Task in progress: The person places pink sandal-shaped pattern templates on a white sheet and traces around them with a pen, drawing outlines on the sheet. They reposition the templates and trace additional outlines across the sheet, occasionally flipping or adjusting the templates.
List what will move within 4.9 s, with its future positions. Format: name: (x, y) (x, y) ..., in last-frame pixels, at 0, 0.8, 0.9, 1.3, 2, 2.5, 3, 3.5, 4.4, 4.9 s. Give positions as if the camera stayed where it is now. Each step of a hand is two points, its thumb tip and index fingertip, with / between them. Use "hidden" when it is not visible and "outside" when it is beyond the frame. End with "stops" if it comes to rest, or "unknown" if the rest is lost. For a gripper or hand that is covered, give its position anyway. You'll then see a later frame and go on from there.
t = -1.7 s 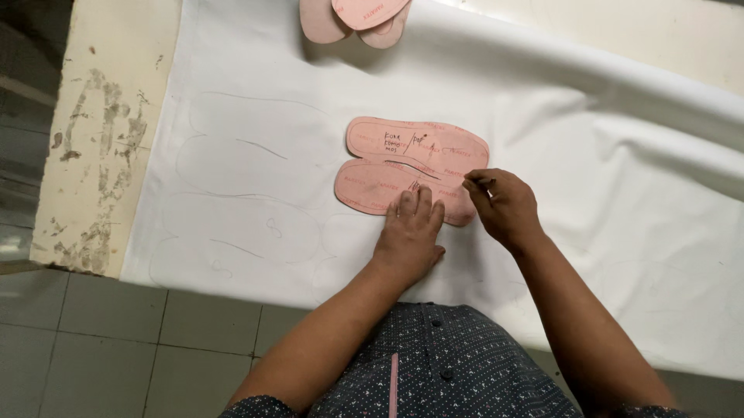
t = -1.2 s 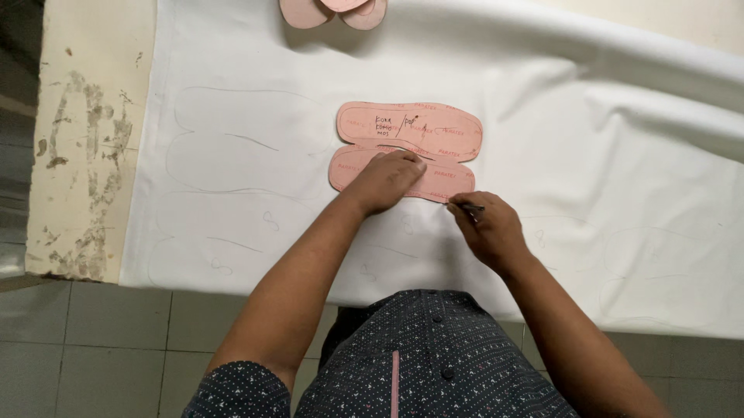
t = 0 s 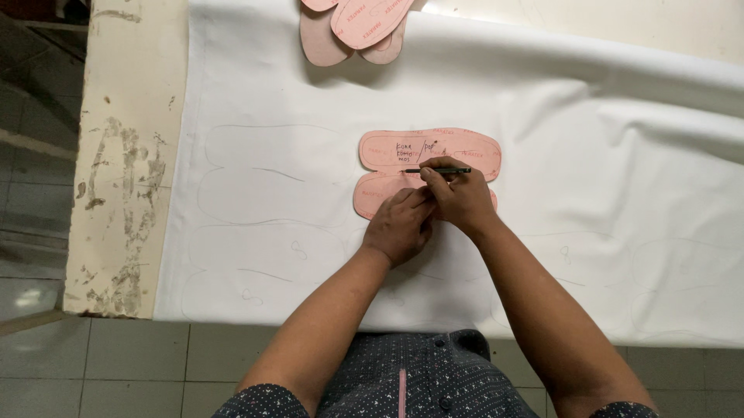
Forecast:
pink double-sole pattern template: (428, 175) (428, 175) (428, 175) (453, 186) (549, 183) (549, 183) (549, 183) (606, 174) (571, 185) (570, 184)
black pen: (438, 171) (499, 176) (521, 188) (516, 208) (613, 214) (649, 190) (633, 179) (672, 203) (656, 212) (643, 213)
left hand: (427, 224)/(436, 202) (430, 219)/(436, 200) (429, 220)/(435, 201) (427, 220)/(424, 182) (476, 228)/(460, 192) (483, 221)/(462, 186) (487, 223)/(464, 186) (485, 222)/(460, 190) (501, 226)/(487, 194) (497, 224)/(490, 195)
right hand: (427, 171)/(427, 168) (480, 172)/(477, 174) (503, 191)/(502, 191) (501, 221)/(513, 224) (610, 224)/(608, 214) (645, 197)/(656, 175) (620, 187)/(619, 192) (653, 206)/(654, 205) (621, 215)/(624, 208) (616, 219)/(620, 212)

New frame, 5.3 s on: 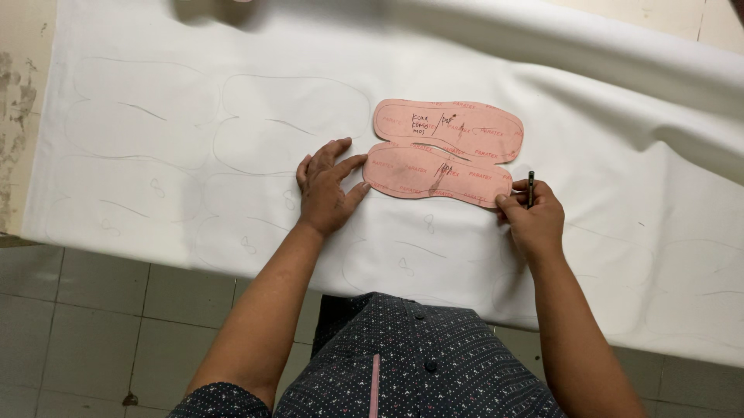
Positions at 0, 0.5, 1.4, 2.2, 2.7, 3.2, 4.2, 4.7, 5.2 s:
black pen: (530, 190) (529, 191) (529, 191) (518, 190) (414, 174) (366, 167) (489, 92) (520, 168) (512, 213)
left hand: (367, 187)/(366, 160) (367, 188)/(360, 161) (366, 188)/(364, 162) (440, 224)/(443, 182) (462, 238)/(456, 198) (467, 214)/(460, 170) (461, 209)/(465, 182) (449, 206)/(466, 176) (477, 158)/(454, 176)
right hand: (501, 194)/(510, 188) (499, 196)/(510, 191) (498, 195)/(507, 191) (497, 198)/(511, 198) (400, 183)/(404, 179) (366, 179)/(376, 177) (472, 96)/(476, 95) (507, 165)/(512, 160) (503, 210)/(507, 205)

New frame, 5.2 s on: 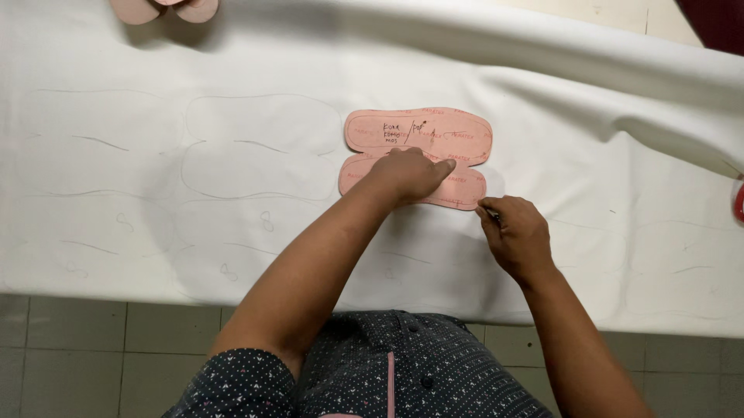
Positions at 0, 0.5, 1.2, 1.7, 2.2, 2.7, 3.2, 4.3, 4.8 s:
black pen: (491, 214) (476, 211) (471, 199) (427, 151) (465, 165) (438, 173) (498, 180) outside outside
left hand: (451, 162)/(431, 181) (443, 155)/(418, 194) (416, 192)/(426, 184) (412, 211)/(424, 193) (412, 209)/(424, 187) (412, 209)/(423, 188) (407, 205)/(412, 176) (455, 227)/(443, 195) (497, 233)/(482, 200)
right hand: (481, 211)/(485, 206) (462, 211)/(466, 205) (448, 195)/(448, 197) (415, 153)/(412, 151) (449, 167)/(451, 161) (425, 170)/(425, 161) (485, 190)/(481, 187) outside outside

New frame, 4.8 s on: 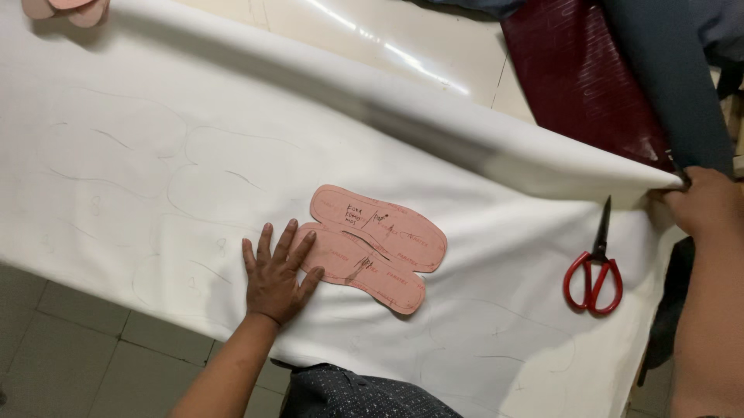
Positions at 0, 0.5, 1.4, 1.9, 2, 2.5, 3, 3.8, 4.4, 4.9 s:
pink double-sole pattern template: (369, 246) (374, 247) (392, 309) (518, 369) (529, 377) (383, 282) (390, 238) (383, 226) stops
black pen: (680, 172) (441, 278) (448, 368) outside outside (459, 347) (455, 295) (454, 277) (450, 274) (448, 272)
left hand: (321, 271)/(311, 234) (324, 270)/(313, 231) (241, 246)/(229, 214) (263, 248)/(250, 215) (264, 249)/(251, 216) (341, 313)/(344, 264) (331, 277)/(334, 274) (310, 249)/(310, 215) (308, 251)/(305, 222) (308, 251)/(312, 226)
right hand: (661, 204)/(678, 170) (423, 288)/(430, 284) (420, 370)/(434, 355) outside outside (426, 349)/(423, 320) (422, 296)/(425, 299) (425, 280)/(443, 268) (424, 279)/(450, 268) (421, 281)/(449, 273)

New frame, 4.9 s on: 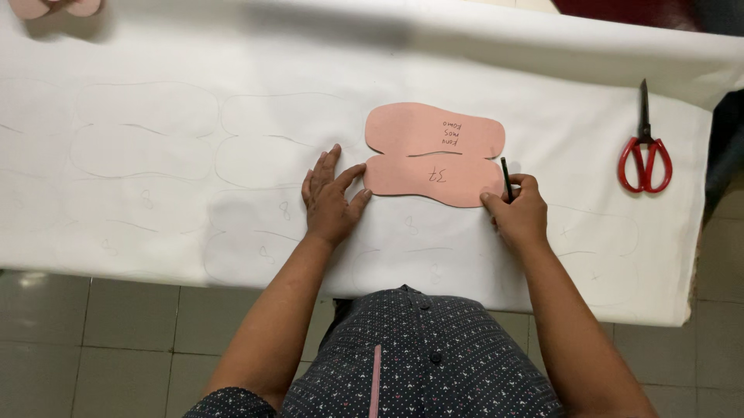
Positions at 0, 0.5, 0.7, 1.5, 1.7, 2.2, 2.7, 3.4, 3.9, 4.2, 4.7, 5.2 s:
black pen: (507, 181) (503, 177) (503, 178) (497, 182) (497, 181) (494, 182) (526, 187) (507, 189) (395, 172) (383, 177) (393, 140) (389, 90)
left hand: (369, 195)/(365, 171) (368, 194)/(364, 169) (366, 194)/(364, 170) (366, 192)/(363, 169) (366, 192)/(364, 169) (368, 194)/(367, 173) (421, 218)/(425, 185) (428, 215)/(434, 183) (441, 218)/(449, 198) (445, 218)/(452, 201) (440, 217)/(453, 198) (437, 216)/(455, 192)
right hand: (484, 195)/(506, 184) (482, 195)/(503, 197) (483, 197)/(504, 198) (483, 197)/(503, 201) (483, 196)/(502, 201) (483, 198)/(506, 200) (506, 199)/(508, 193) (494, 199)/(503, 190) (387, 182)/(392, 181) (378, 189)/(389, 187) (384, 149)/(387, 149) (383, 98)/(388, 101)

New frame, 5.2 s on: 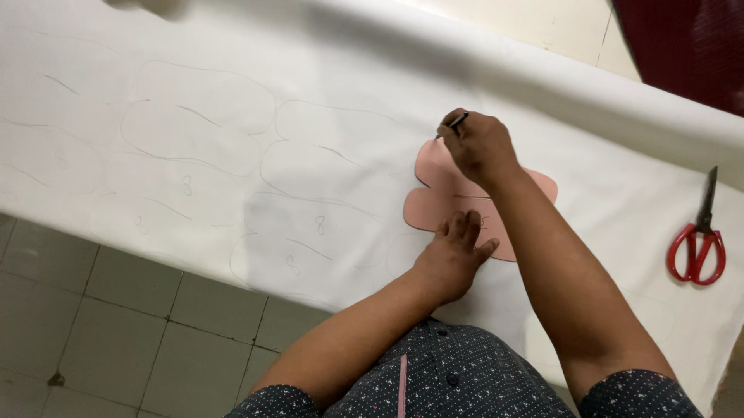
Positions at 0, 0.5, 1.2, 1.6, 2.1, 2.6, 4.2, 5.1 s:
pink double-sole pattern template: (480, 200) (480, 200) (480, 200) (480, 200) (480, 200) (480, 200) (480, 200) (470, 210)
black pen: (452, 125) (589, 197) (558, 272) (470, 245) (531, 225) (493, 197) hidden (528, 264)
left hand: (471, 260)/(495, 239) (463, 261)/(494, 236) (469, 256)/(491, 237) (473, 196)/(478, 197) (456, 234)/(470, 221) (457, 241)/(473, 223) (450, 237)/(462, 213) (422, 215)/(389, 207)
right hand: (444, 132)/(447, 135) (574, 196)/(576, 195) (543, 266)/(546, 262) (457, 247)/(456, 236) (513, 222)/(510, 218) (484, 197)/(482, 196) unknown

